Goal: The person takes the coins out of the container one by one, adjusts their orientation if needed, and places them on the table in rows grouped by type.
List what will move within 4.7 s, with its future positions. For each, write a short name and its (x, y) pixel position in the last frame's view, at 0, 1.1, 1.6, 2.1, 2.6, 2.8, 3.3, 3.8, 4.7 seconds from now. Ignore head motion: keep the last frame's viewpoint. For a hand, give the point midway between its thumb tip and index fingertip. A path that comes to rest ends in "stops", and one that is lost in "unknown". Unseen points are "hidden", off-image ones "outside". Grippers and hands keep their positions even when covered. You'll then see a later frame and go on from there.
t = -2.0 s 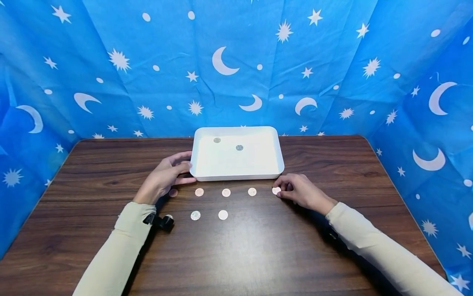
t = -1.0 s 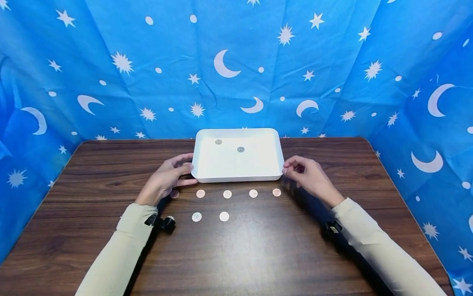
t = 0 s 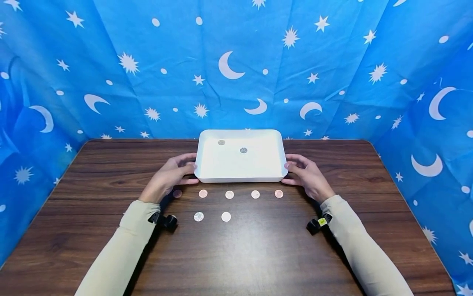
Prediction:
silver coin: (222, 142) (221, 143) (230, 155) (232, 156) (233, 153) (233, 154) (232, 154) (232, 156) (239, 175)
left hand: (188, 159) (211, 144) (218, 154) (221, 154) (224, 152) (224, 153) (223, 153) (223, 154) (230, 176)

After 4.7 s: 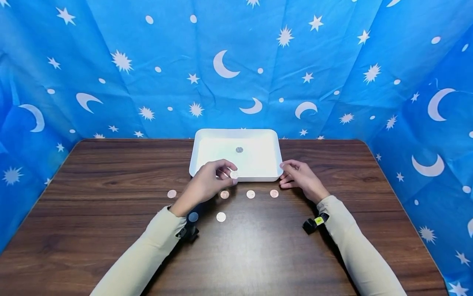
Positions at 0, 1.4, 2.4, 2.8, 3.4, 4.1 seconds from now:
silver coin: (234, 174) (249, 215) stops
left hand: (225, 176) (238, 213) (229, 170) (225, 150) (226, 148) (229, 152)

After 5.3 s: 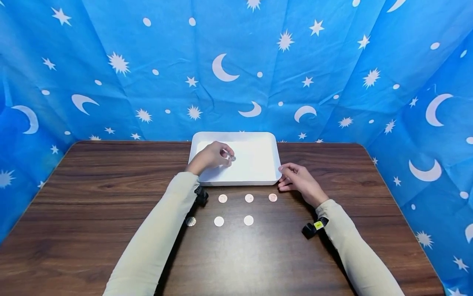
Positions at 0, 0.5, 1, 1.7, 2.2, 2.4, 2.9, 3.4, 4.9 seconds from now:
silver coin: (232, 158) (234, 162) (233, 160) (230, 161) (235, 161) (237, 165) (249, 183) (264, 202) (275, 219)
left hand: (223, 160) (223, 161) (224, 160) (222, 162) (226, 162) (229, 167) (240, 184) (255, 204) (263, 219)

